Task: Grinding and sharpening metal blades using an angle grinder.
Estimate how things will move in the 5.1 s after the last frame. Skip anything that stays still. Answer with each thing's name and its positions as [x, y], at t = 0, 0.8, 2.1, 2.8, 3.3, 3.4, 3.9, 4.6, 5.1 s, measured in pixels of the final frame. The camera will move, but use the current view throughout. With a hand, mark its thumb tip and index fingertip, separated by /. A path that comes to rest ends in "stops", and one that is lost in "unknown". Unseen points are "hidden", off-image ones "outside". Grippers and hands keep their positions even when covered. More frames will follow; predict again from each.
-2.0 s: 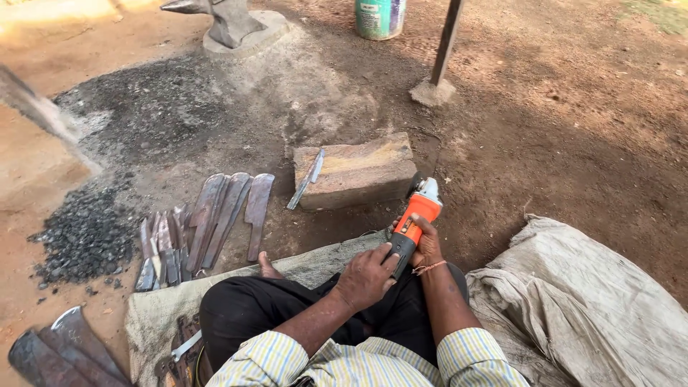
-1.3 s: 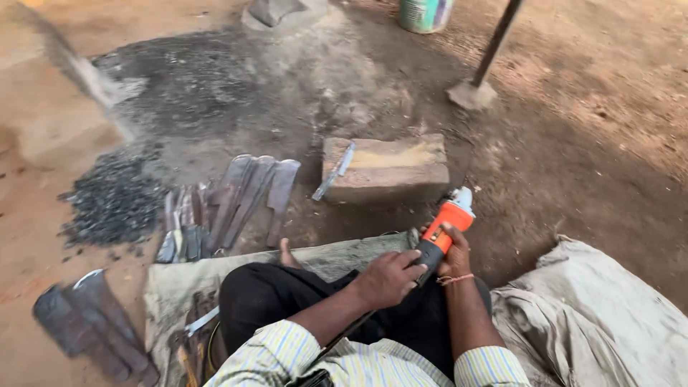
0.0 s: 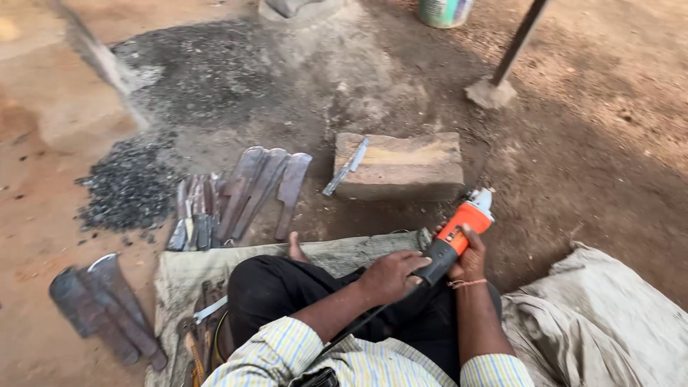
orange and black angle grinder: [458, 234] [452, 232] [449, 236] [444, 235] [441, 236] [441, 234] [432, 236] [430, 235] [433, 240]
left hand: [420, 284]/[430, 261] [413, 284]/[423, 261] [411, 287]/[420, 263] [405, 288]/[413, 262] [403, 291]/[407, 261] [402, 286]/[405, 256] [295, 235]/[314, 241] [381, 280]/[382, 258] [377, 236]/[372, 203]
right hand: [464, 226]/[451, 221] [458, 225]/[447, 219] [455, 226]/[444, 220] [448, 225]/[435, 223] [444, 226]/[428, 225] [443, 227]/[427, 226] [436, 225]/[424, 224] [434, 226]/[419, 225] [440, 230]/[422, 229]

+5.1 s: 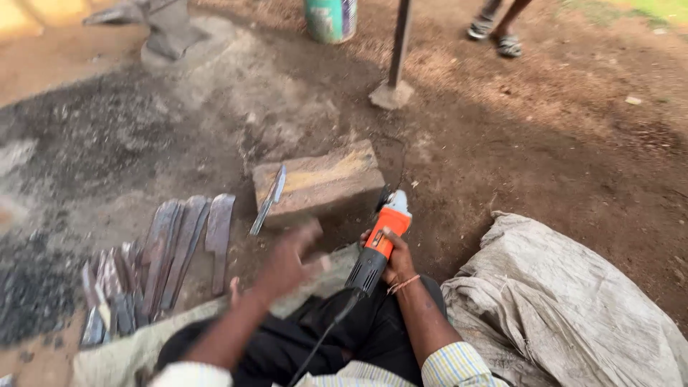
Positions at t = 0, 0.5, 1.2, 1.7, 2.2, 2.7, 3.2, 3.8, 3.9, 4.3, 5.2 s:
orange and black angle grinder: [384, 239] [389, 242] [381, 229] [385, 241] [405, 230] [409, 224] [408, 223] [408, 221] [410, 223] [404, 226] [398, 222]
left hand: [324, 255]/[312, 223] [93, 52]/[61, 31] [373, 259]/[369, 251] [278, 158]/[260, 151] [229, 153]/[204, 136] [377, 259]/[379, 235] [385, 280]/[386, 248] [388, 277]/[385, 244] [389, 279]/[386, 246] [382, 281]/[381, 250] [374, 274]/[382, 254]
right hand: [388, 228]/[372, 230] [391, 232]/[376, 234] [382, 219]/[366, 223] [384, 231]/[373, 233] [406, 221]/[395, 221] [411, 214]/[396, 217] [417, 208]/[398, 211] [420, 208]/[399, 210] [419, 210]/[400, 210] [411, 214]/[393, 212] [403, 215]/[387, 213]

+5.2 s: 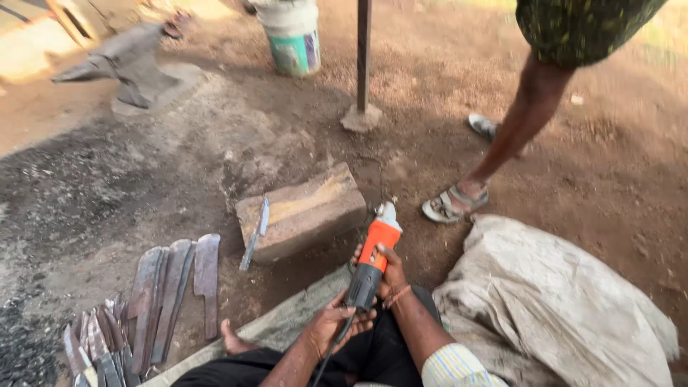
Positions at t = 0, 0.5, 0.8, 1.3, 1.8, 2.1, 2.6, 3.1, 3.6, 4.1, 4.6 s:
orange and black angle grinder: [375, 253] [377, 257] [380, 257] [407, 228] [405, 236] [383, 252] [391, 256] [402, 267] [407, 276] [410, 273] [413, 275]
small pointed steel knife: [256, 232] [256, 232] [256, 232] [256, 232] [256, 232] [256, 232] [256, 232] [256, 232] [260, 237] [281, 233] [249, 271]
left hand: [353, 309]/[362, 287] [353, 311]/[362, 290] [353, 308]/[361, 289] [379, 275]/[385, 259] [382, 286]/[391, 267] [372, 309]/[378, 287] [376, 316]/[384, 295] [382, 326]/[383, 303] [285, 270]/[269, 260] [291, 274]/[293, 272] [294, 282]/[292, 283]
right hand: [380, 246]/[364, 244] [382, 246]/[365, 248] [382, 245]/[368, 246] [416, 218]/[398, 217] [411, 226]/[398, 223] [388, 242]/[377, 244] [391, 249]/[380, 250] [399, 261]/[389, 264] [407, 270]/[397, 272] [406, 266]/[402, 264] [409, 265]/[403, 265]

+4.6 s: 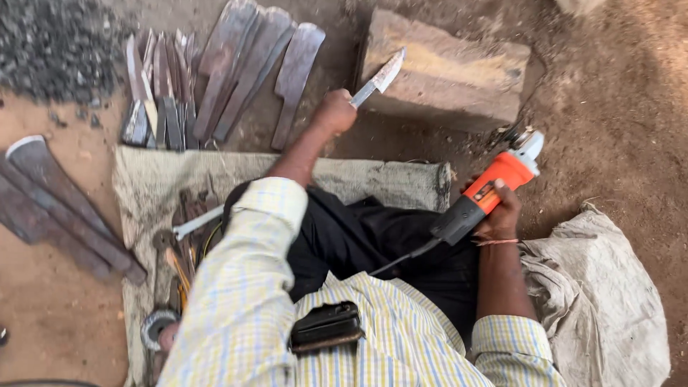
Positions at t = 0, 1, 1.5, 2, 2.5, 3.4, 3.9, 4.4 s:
orange and black angle grinder: [489, 190] [588, 153] [473, 165] [472, 124] [459, 115] [457, 112] [448, 119] [438, 125]
small pointed steel knife: [372, 86] [359, 95] [365, 105] stops
left hand: [353, 104]/[349, 103] [338, 102]/[329, 105] [339, 109]/[331, 109] [338, 101]/[327, 117] stops
right hand: [498, 181]/[483, 172] [560, 155]/[584, 130] [459, 172]/[484, 142] [456, 139]/[477, 102] [445, 133]/[464, 96] [442, 130]/[464, 95] [436, 137]/[459, 102] [427, 142]/[451, 107]

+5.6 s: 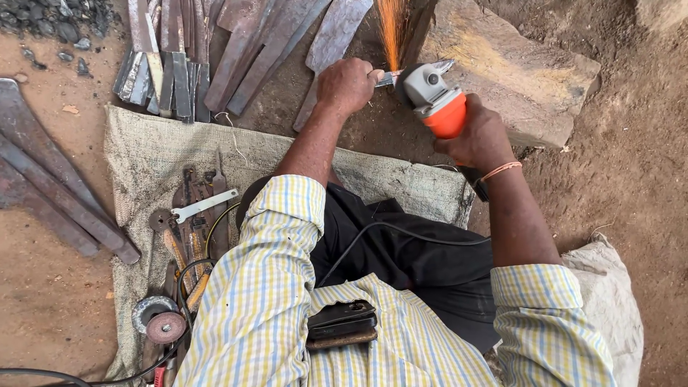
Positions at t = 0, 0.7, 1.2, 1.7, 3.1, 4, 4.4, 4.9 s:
orange and black angle grinder: [450, 126] [448, 124] [457, 124] [463, 121] [497, 116] [520, 128] [513, 124] [502, 112]
small pointed steel knife: [393, 77] [394, 77] [397, 78] [397, 79] [395, 81] [416, 81] [419, 99] [423, 100]
left hand: [382, 75]/[368, 88] [383, 74]/[368, 91] [382, 75]/[367, 91] [382, 75]/[367, 90] [374, 75]/[357, 88] [398, 103]/[387, 99] [408, 129]/[410, 141] [411, 131]/[412, 144]
right hand: [439, 148]/[467, 108] [436, 147]/[465, 104] [444, 143]/[473, 102] [450, 139]/[482, 99] [479, 129]/[508, 95] [501, 134]/[535, 106] [493, 133]/[526, 109] [486, 124]/[515, 96]

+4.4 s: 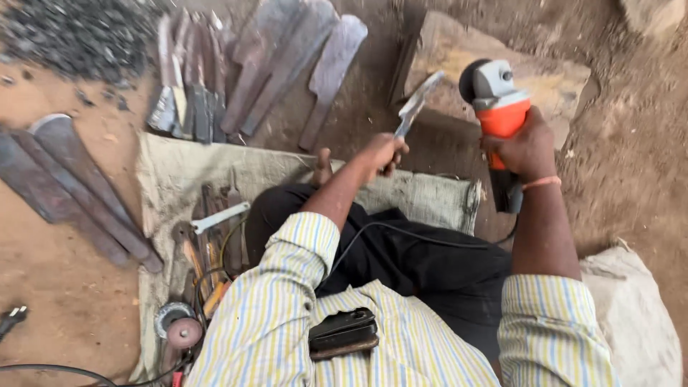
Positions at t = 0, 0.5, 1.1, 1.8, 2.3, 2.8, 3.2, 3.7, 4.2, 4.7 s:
orange and black angle grinder: [502, 131] [491, 120] [487, 115] [487, 115] [482, 119] [481, 122] [484, 119] [487, 116] [491, 113] [483, 117]
left hand: [402, 140]/[405, 152] [404, 142]/[406, 155] [404, 145]/[406, 151] [407, 146]/[409, 155] [407, 145]/[406, 156] [409, 146]/[409, 158] [413, 147]/[414, 158] stops
right hand: [483, 140]/[514, 116] [476, 132]/[503, 104] [469, 129]/[499, 98] [468, 130]/[502, 97] [461, 130]/[499, 101] [463, 134]/[500, 107] [466, 132]/[501, 102] [468, 130]/[505, 97] [469, 127]/[506, 97] [465, 131]/[498, 96]

